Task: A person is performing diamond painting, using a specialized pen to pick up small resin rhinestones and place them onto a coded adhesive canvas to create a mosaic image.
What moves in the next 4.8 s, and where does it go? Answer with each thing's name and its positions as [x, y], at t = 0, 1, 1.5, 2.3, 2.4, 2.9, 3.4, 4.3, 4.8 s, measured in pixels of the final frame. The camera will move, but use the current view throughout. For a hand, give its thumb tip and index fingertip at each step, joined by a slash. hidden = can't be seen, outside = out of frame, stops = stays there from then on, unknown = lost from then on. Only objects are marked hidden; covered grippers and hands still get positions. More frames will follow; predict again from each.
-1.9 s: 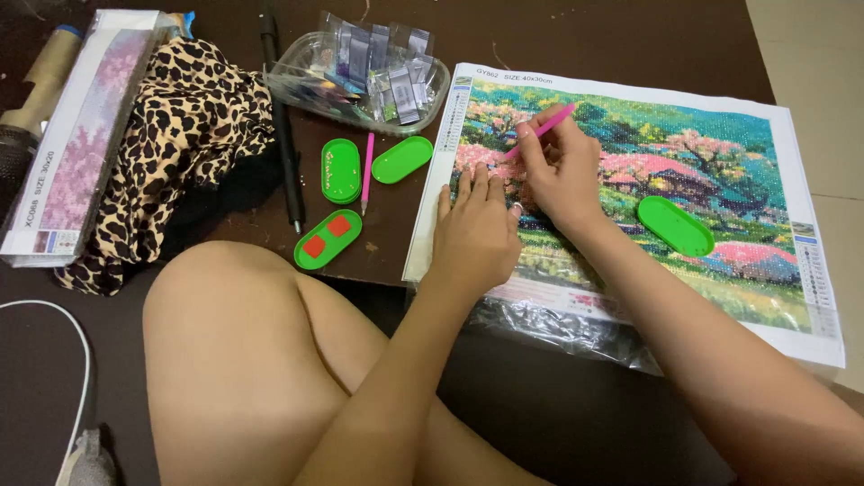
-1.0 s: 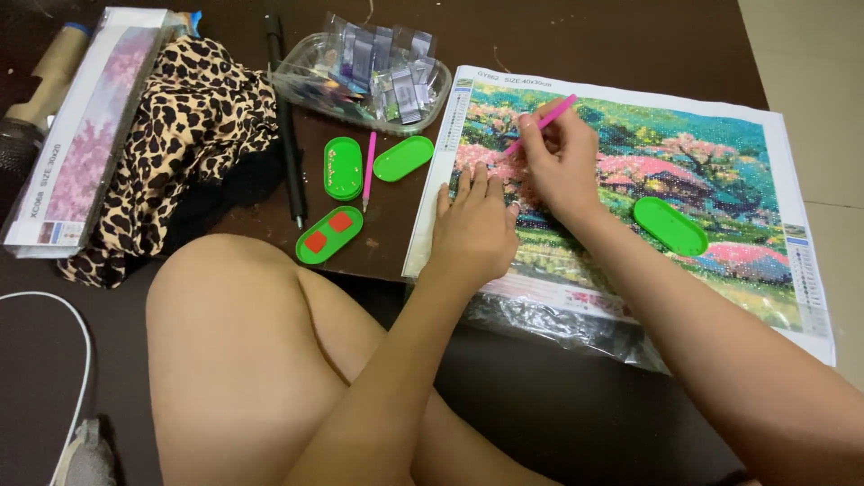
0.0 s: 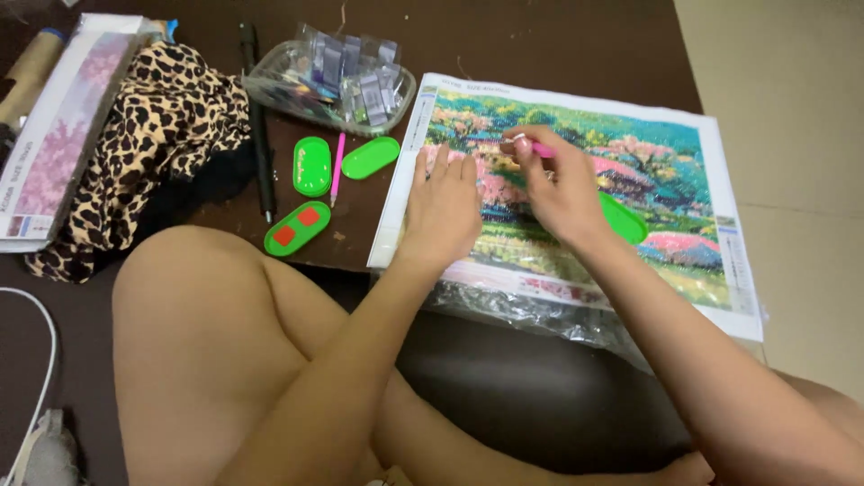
pink diamond painting pen: [536, 147] [537, 206] [537, 209] [535, 212] [534, 212] [535, 210] [531, 209] [802, 285] outside
left hand: [477, 191]/[467, 162] [477, 187]/[469, 159] [479, 183]/[469, 159] [465, 168]/[442, 128] [470, 182]/[449, 155] [476, 170]/[452, 138] [471, 171]/[446, 140] [620, 269]/[593, 230] [780, 220]/[742, 194]
right hand: [519, 142]/[502, 133] [509, 225]/[523, 217] [509, 221]/[528, 223] [508, 222]/[526, 225] [507, 222]/[525, 224] [510, 220]/[525, 222] [505, 221]/[518, 221] [773, 277]/[767, 274] outside/[854, 278]

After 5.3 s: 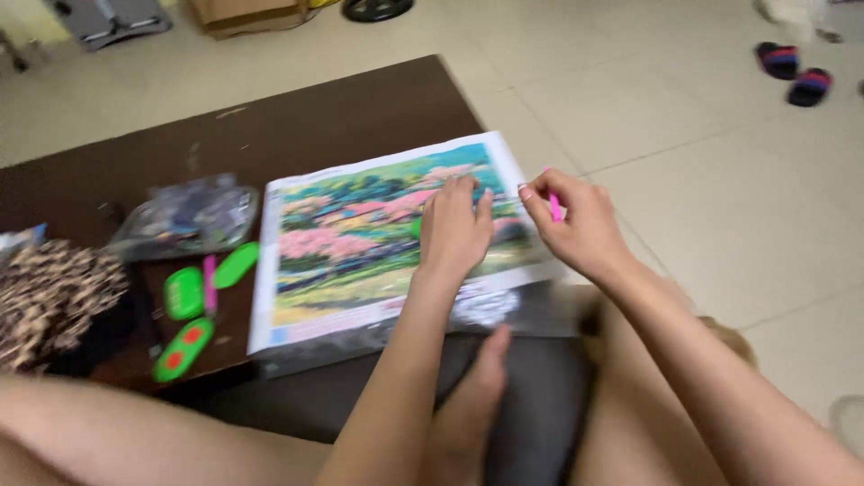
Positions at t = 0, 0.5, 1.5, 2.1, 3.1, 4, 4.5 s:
pink diamond painting pen: [553, 204] [434, 188] [454, 199] [567, 189] [542, 188] [548, 206] [514, 245]
green oval rhinestone tray: [427, 227] [427, 227] [427, 227] [427, 227] [427, 227] [504, 213] [467, 259]
left hand: [487, 200]/[477, 192] [382, 240]/[371, 205] [395, 221]/[378, 199] [434, 198]/[414, 180] [443, 199]/[431, 177] [400, 262]/[401, 232] [463, 291]/[426, 261]
right hand: [529, 201]/[528, 201] [420, 210]/[418, 190] [433, 213]/[444, 188] [555, 201]/[549, 178] [518, 199]/[517, 180] [513, 236]/[516, 201] [485, 281]/[475, 245]

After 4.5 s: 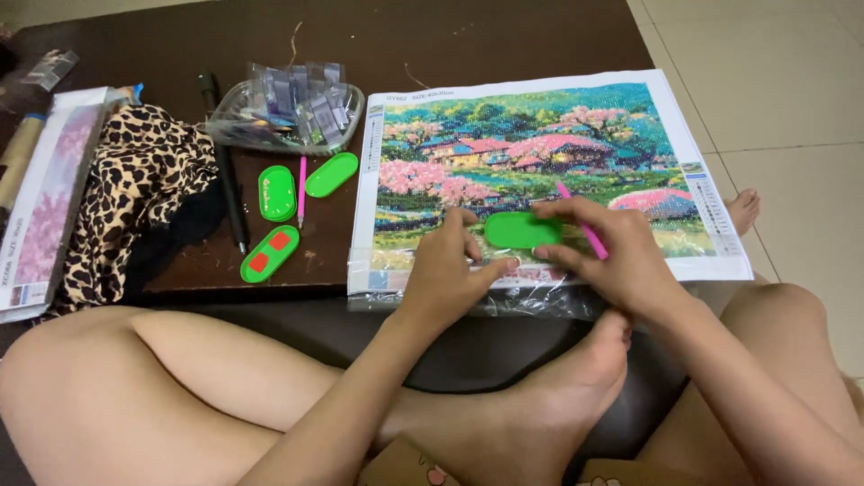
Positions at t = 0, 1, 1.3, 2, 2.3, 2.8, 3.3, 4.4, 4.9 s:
pink diamond painting pen: [582, 223] [592, 230] [589, 233] [592, 235] [599, 219] [600, 200] [602, 204] [438, 182] [432, 183]
green oval rhinestone tray: [522, 231] [515, 239] [514, 241] [513, 241] [514, 244] [510, 244] [518, 255] [378, 192] [377, 193]
left hand: [512, 266]/[474, 226] [504, 265]/[492, 224] [503, 265]/[491, 225] [504, 263]/[492, 224] [505, 268]/[491, 227] [508, 269]/[488, 235] [514, 276]/[497, 238] [395, 211]/[358, 201] [390, 211]/[357, 203]
right hand: [540, 259]/[535, 217] [565, 216]/[540, 208] [568, 218]/[562, 239] [573, 216]/[566, 241] [585, 201]/[571, 229] [588, 176]/[567, 200] [592, 178]/[570, 203] [419, 169]/[421, 191] [414, 171]/[418, 192]

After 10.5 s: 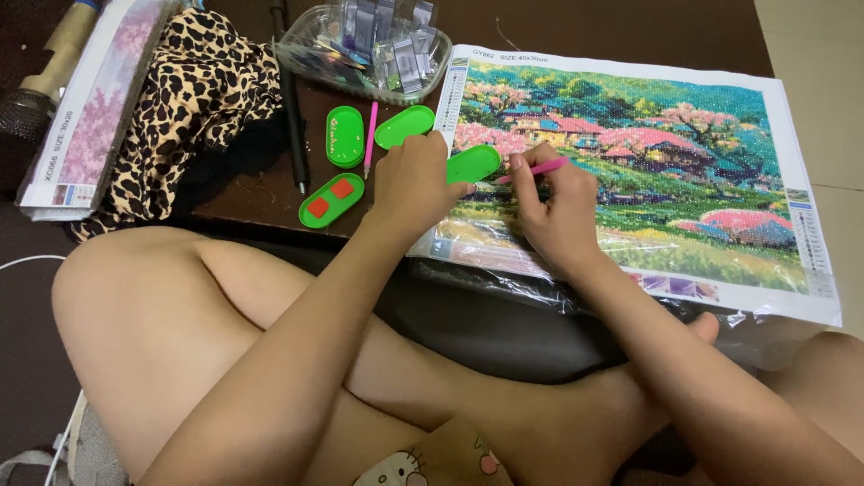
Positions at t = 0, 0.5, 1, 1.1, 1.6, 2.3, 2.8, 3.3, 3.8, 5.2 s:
pink diamond painting pen: [531, 171] [537, 168] [534, 172] [533, 172] [532, 172] [535, 176] [527, 176] [530, 172] [538, 169] [575, 167]
right hand: [517, 152]/[510, 178] [522, 153]/[512, 172] [520, 155]/[511, 179] [520, 156]/[513, 180] [521, 155]/[512, 178] [523, 156]/[512, 182] [508, 162]/[501, 179] [512, 156]/[502, 176] [521, 150]/[506, 169] [552, 147]/[543, 164]

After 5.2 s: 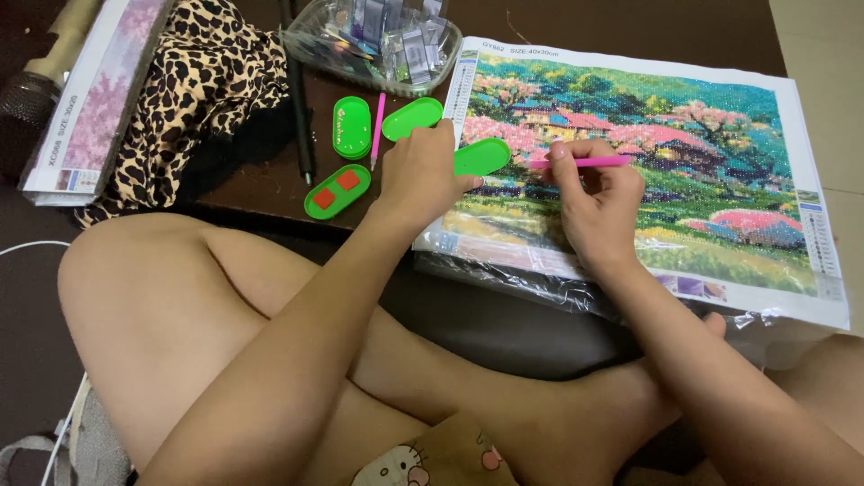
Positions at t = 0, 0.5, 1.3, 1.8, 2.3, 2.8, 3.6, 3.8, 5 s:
pink diamond painting pen: [579, 163] [576, 166] [548, 174] [578, 143] [545, 140] [544, 140] [544, 142] [542, 142] [551, 155]
right hand: [556, 143]/[546, 161] [554, 148]/[541, 168] [524, 162]/[525, 173] [557, 124]/[541, 149] [525, 125]/[517, 149] [523, 125]/[518, 149] [523, 128]/[518, 152] [520, 128]/[516, 149] [532, 139]/[526, 163]

